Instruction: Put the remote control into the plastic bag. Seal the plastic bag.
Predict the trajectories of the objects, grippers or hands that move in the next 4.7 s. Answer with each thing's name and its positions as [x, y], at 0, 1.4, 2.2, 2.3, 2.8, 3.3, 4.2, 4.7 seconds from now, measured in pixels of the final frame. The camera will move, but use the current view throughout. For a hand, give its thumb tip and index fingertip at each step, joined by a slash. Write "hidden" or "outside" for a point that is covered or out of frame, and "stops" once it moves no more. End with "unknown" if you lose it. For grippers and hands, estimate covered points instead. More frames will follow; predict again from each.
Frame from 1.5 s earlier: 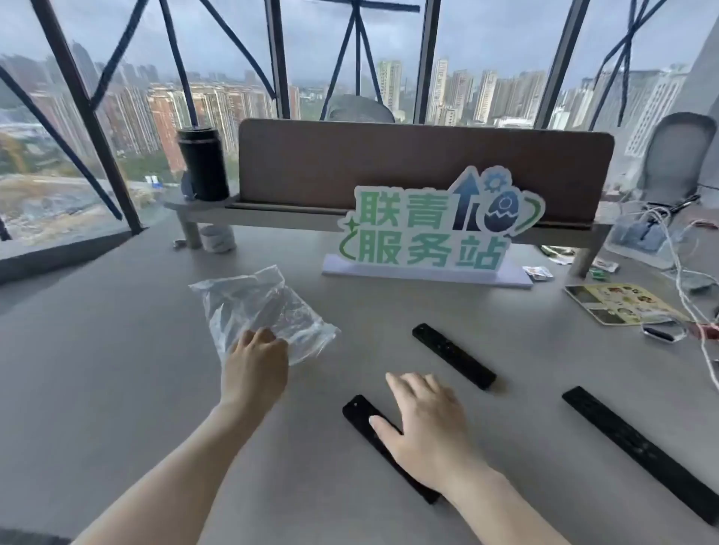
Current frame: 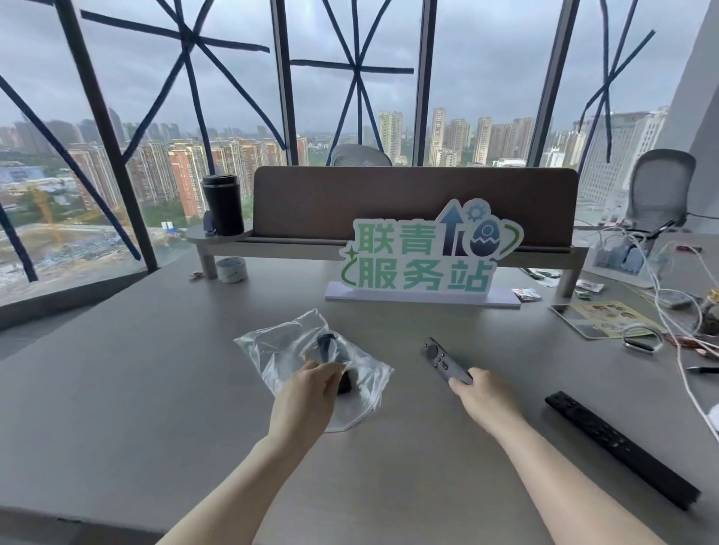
clear plastic zip bag: [315, 365] [338, 382] [337, 386] [339, 385] [373, 364] [426, 398] [458, 389] [406, 381]
short black remote control: [335, 363] [335, 363] [335, 363] [335, 363] [345, 429] hidden hidden hidden
short black remote control: [452, 369] [347, 397] [347, 397] [347, 397] hidden hidden hidden hidden
long black remote control: [620, 447] [471, 463] [378, 393] [378, 393] [386, 413] hidden hidden hidden
left hand: [336, 372]/[348, 373] [365, 393]/[370, 405] [314, 441]/[331, 401] [299, 422]/[321, 399] [306, 259]/[311, 251] [323, 289]/[322, 293] [417, 261]/[419, 272] [351, 240]/[354, 248]
right hand: [456, 382]/[467, 398] [475, 478]/[481, 475] [417, 395]/[408, 388] [425, 405]/[411, 400] [461, 266]/[448, 265] [496, 269]/[510, 288] [425, 257]/[428, 269] [474, 264]/[478, 278]

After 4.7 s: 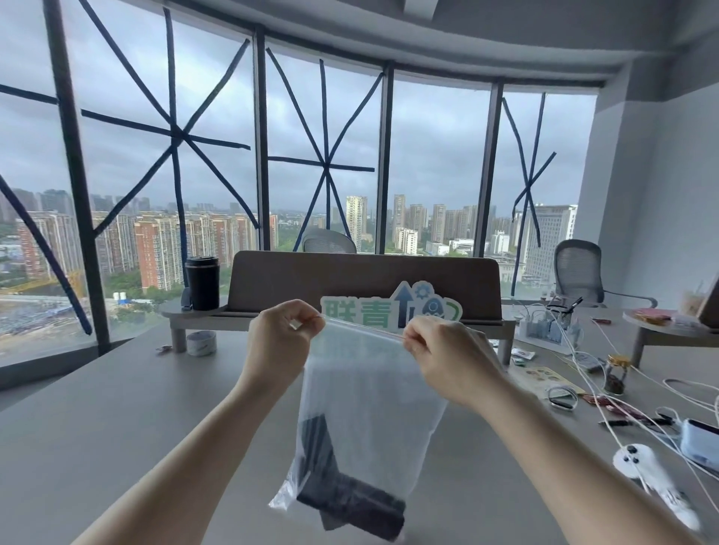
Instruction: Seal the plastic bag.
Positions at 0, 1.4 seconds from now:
clear plastic zip bag: [359, 427] [239, 340]
left hand: [319, 318]/[322, 324] [183, 316]/[187, 314]
right hand: [406, 335]/[410, 345] [287, 316]/[284, 323]

